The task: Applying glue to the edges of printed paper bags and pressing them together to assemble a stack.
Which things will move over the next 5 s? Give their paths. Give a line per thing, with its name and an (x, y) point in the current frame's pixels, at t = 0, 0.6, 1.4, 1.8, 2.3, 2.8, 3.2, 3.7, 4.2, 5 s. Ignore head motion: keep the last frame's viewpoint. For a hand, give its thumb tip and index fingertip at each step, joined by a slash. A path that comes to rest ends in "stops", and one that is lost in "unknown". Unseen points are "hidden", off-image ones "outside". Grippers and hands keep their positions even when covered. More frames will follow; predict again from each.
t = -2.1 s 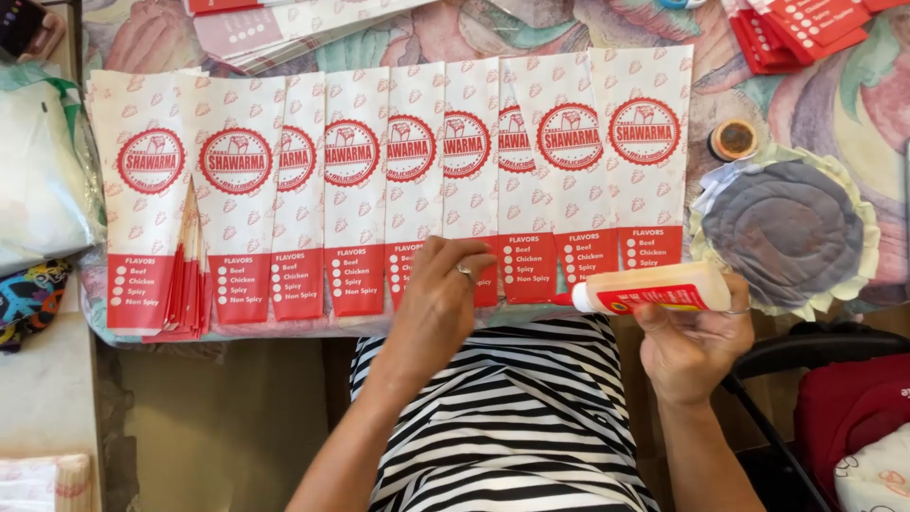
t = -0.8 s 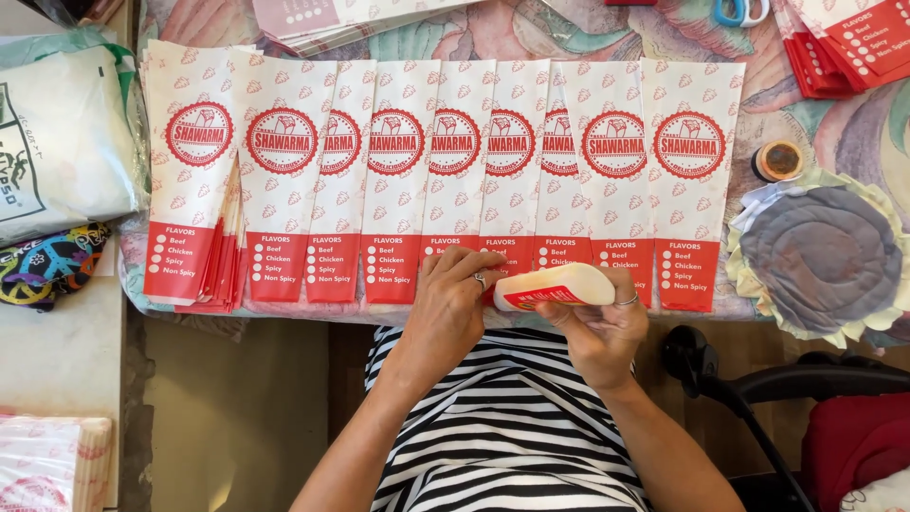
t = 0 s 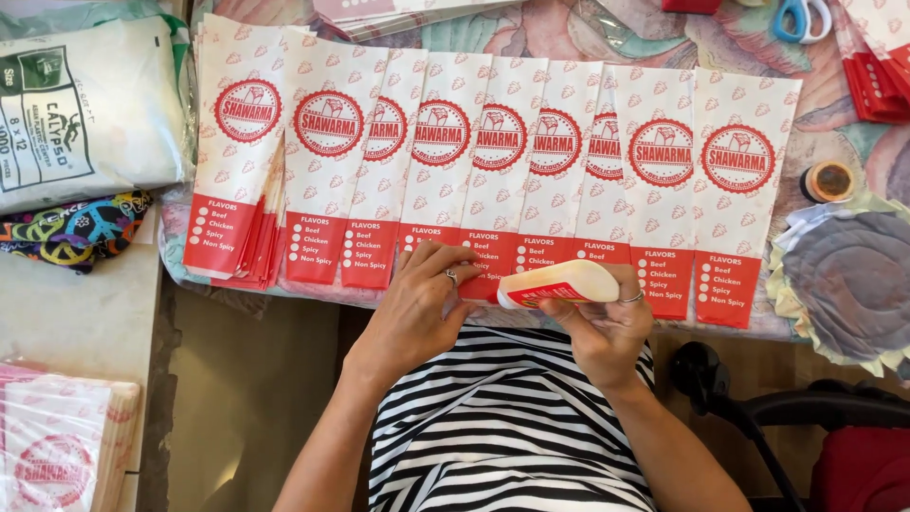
white glue bottle with red label and red nozzle: (559, 286) (579, 287) (573, 281) (482, 272) (508, 269) (457, 266) (508, 265) (385, 257) (437, 255) (431, 253)
left hand: (476, 303)/(480, 275) (476, 294)/(477, 274) (405, 264)/(423, 263) (408, 304)/(414, 272) (410, 295)/(412, 272) (390, 272)/(414, 268) (351, 265)/(356, 259) (341, 300)/(346, 270) (346, 287)/(346, 269) (287, 265)/(292, 259)
right hand: (545, 302)/(580, 280) (573, 302)/(612, 278) (564, 297)/(608, 272) (478, 290)/(506, 262) (504, 287)/(534, 257) (456, 286)/(484, 255) (504, 283)/(538, 256) (392, 277)/(415, 245) (441, 272)/(470, 244) (429, 272)/(459, 240)

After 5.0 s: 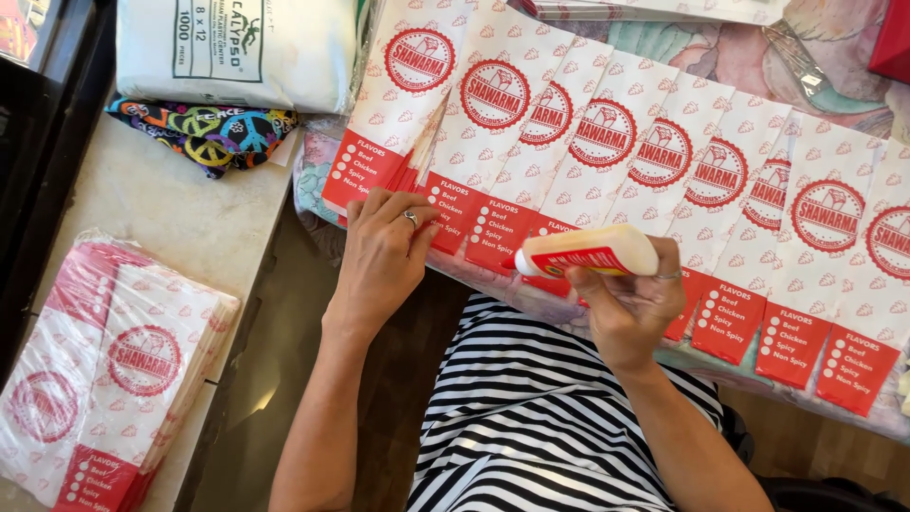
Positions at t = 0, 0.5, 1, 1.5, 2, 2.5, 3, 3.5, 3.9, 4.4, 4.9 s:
white glue bottle with red label and red nozzle: (587, 253) (477, 216) (532, 222) (472, 216) (719, 262) outside outside stops
left hand: (430, 225)/(437, 221) (417, 255)/(430, 233) (426, 244)/(431, 226) (413, 232)/(433, 226) (416, 232)/(441, 231) (638, 274)/(657, 265) (876, 407)/(909, 395) (863, 405)/(862, 396) (861, 389)/(838, 387) (861, 387)/(865, 385) (887, 395)/(880, 367)
right hand: (571, 271)/(616, 248) (470, 235)/(501, 207) (522, 240)/(558, 212) (463, 233)/(495, 206) (722, 277)/(751, 251) outside (897, 428)/outside outside (901, 404)/(898, 405) (900, 397)/outside outside

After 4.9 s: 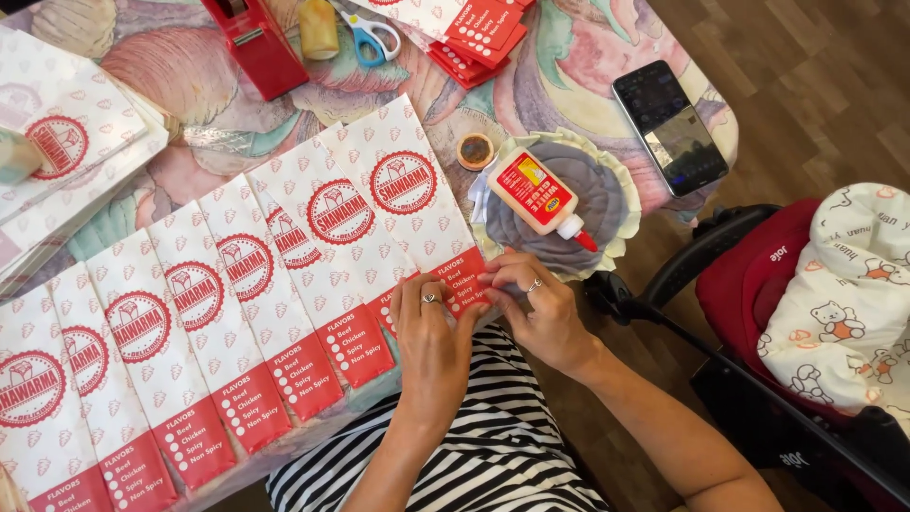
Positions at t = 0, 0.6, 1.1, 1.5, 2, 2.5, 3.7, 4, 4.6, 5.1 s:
left hand: (478, 300)/(449, 294) (460, 317)/(452, 302) (406, 361)/(398, 341) (400, 370)/(413, 360) (411, 352)/(407, 352) (415, 342)/(401, 339) (402, 353)/(401, 339) (403, 351)/(398, 335) (402, 349)/(399, 332) (395, 362)/(400, 343)
right hand: (486, 291)/(494, 285) (484, 281)/(490, 280) (443, 345)/(426, 323) (458, 345)/(445, 341) (437, 336)/(432, 337) (417, 324)/(437, 323) (422, 316)/(423, 317) (402, 334)/(412, 317) (417, 320)/(417, 320) (422, 319)/(407, 323)

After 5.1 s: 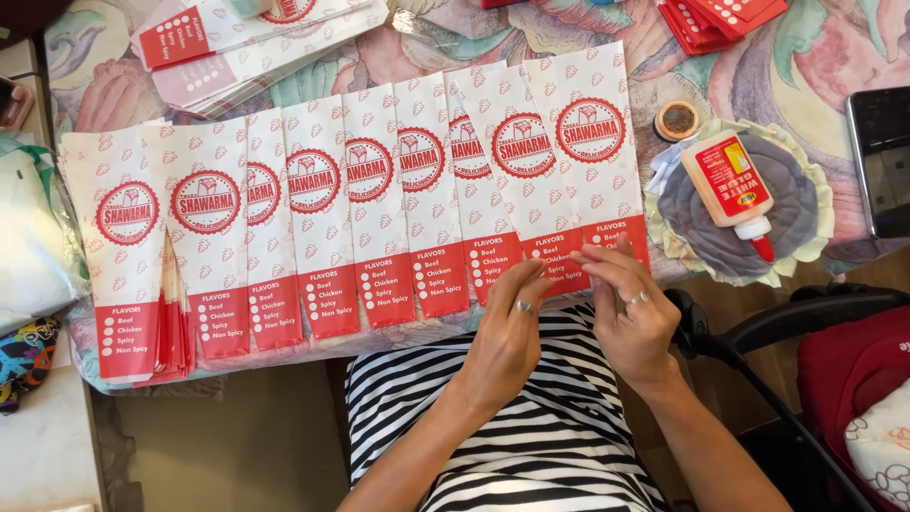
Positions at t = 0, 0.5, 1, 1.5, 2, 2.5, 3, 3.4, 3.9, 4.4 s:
left hand: (537, 299)/(552, 282) (494, 310)/(491, 295) (490, 308)/(485, 306) (487, 300)/(477, 292) (508, 297)/(480, 281) (473, 320)/(479, 313) (435, 324)/(430, 314) (430, 318)/(428, 319) (428, 310)/(417, 299) (441, 307)/(421, 293)
right hand: (589, 267)/(577, 265) (517, 303)/(511, 291) (523, 303)/(519, 302) (505, 291)/(522, 283) (517, 288)/(516, 283) (521, 286)/(512, 275) (460, 317)/(451, 307) (460, 310)/(460, 310) (439, 301)/(453, 287) (459, 299)/(454, 293)

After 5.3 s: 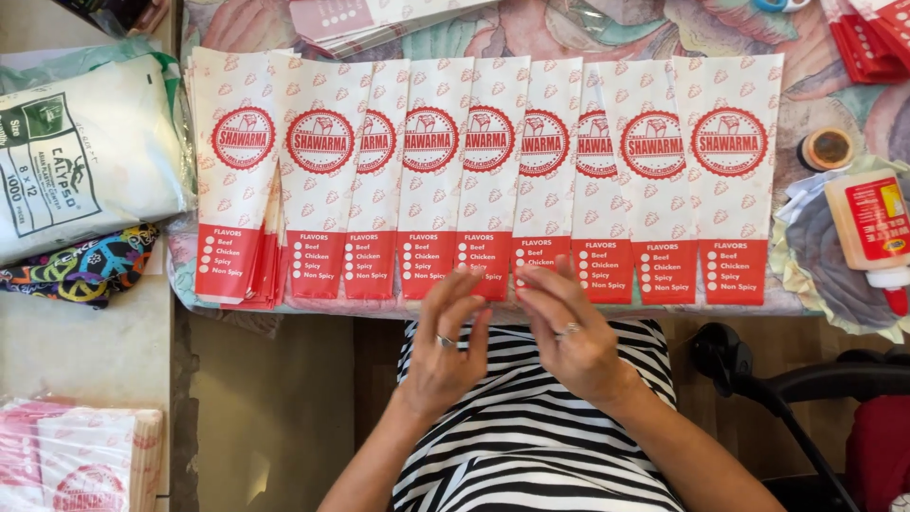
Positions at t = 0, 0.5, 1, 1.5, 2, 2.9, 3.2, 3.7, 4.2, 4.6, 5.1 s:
left hand: (488, 308)/(482, 296) (467, 305)/(465, 293) (459, 303)/(463, 294) (465, 291)/(458, 296) (461, 289)/(454, 282) (456, 291)/(459, 279) (411, 299)/(408, 286) (403, 304)/(398, 291) (400, 298)/(399, 296) (408, 287)/(388, 271) (420, 292)/(392, 277)
right hand: (524, 300)/(515, 289) (500, 302)/(495, 294) (502, 302)/(496, 299) (493, 293)/(498, 296) (490, 286)/(497, 282) (494, 286)/(498, 282) (486, 290)/(471, 274) (433, 306)/(429, 297) (430, 297)/(436, 298) (418, 288)/(425, 272) (431, 290)/(426, 272)

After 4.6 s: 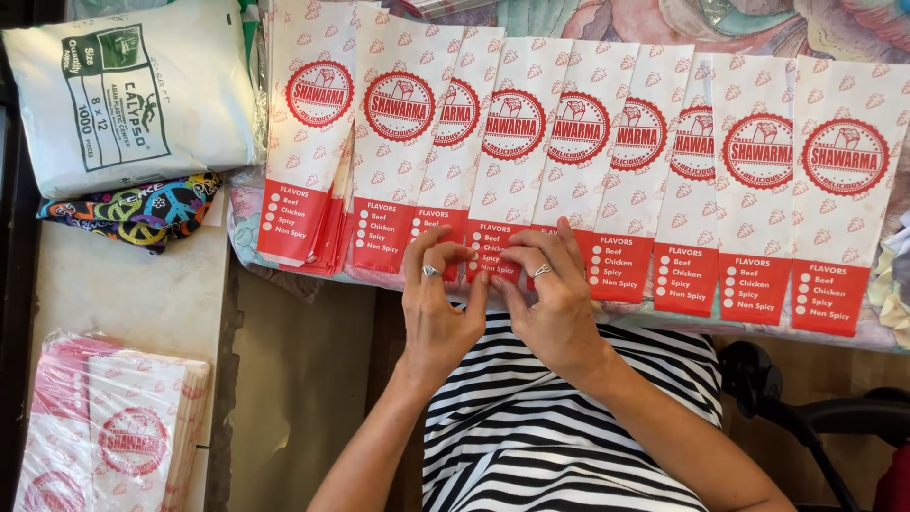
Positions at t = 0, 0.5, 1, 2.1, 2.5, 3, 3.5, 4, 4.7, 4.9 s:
left hand: (484, 271)/(467, 252) (495, 277)/(473, 258) (449, 284)/(433, 275) (414, 265)/(406, 264) (417, 258)/(393, 249) (404, 255)/(393, 247) (405, 258)/(393, 250) (361, 276)/(349, 245) (349, 270)/(351, 266) (346, 264)/(349, 264)
right hand: (493, 273)/(505, 257) (508, 276)/(506, 257) (502, 270)/(498, 245) (439, 273)/(448, 275) (434, 267)/(442, 260) (436, 264)/(442, 252) (444, 272)/(441, 249) (373, 279)/(373, 258) (381, 277)/(383, 269) (381, 272)/(388, 270)

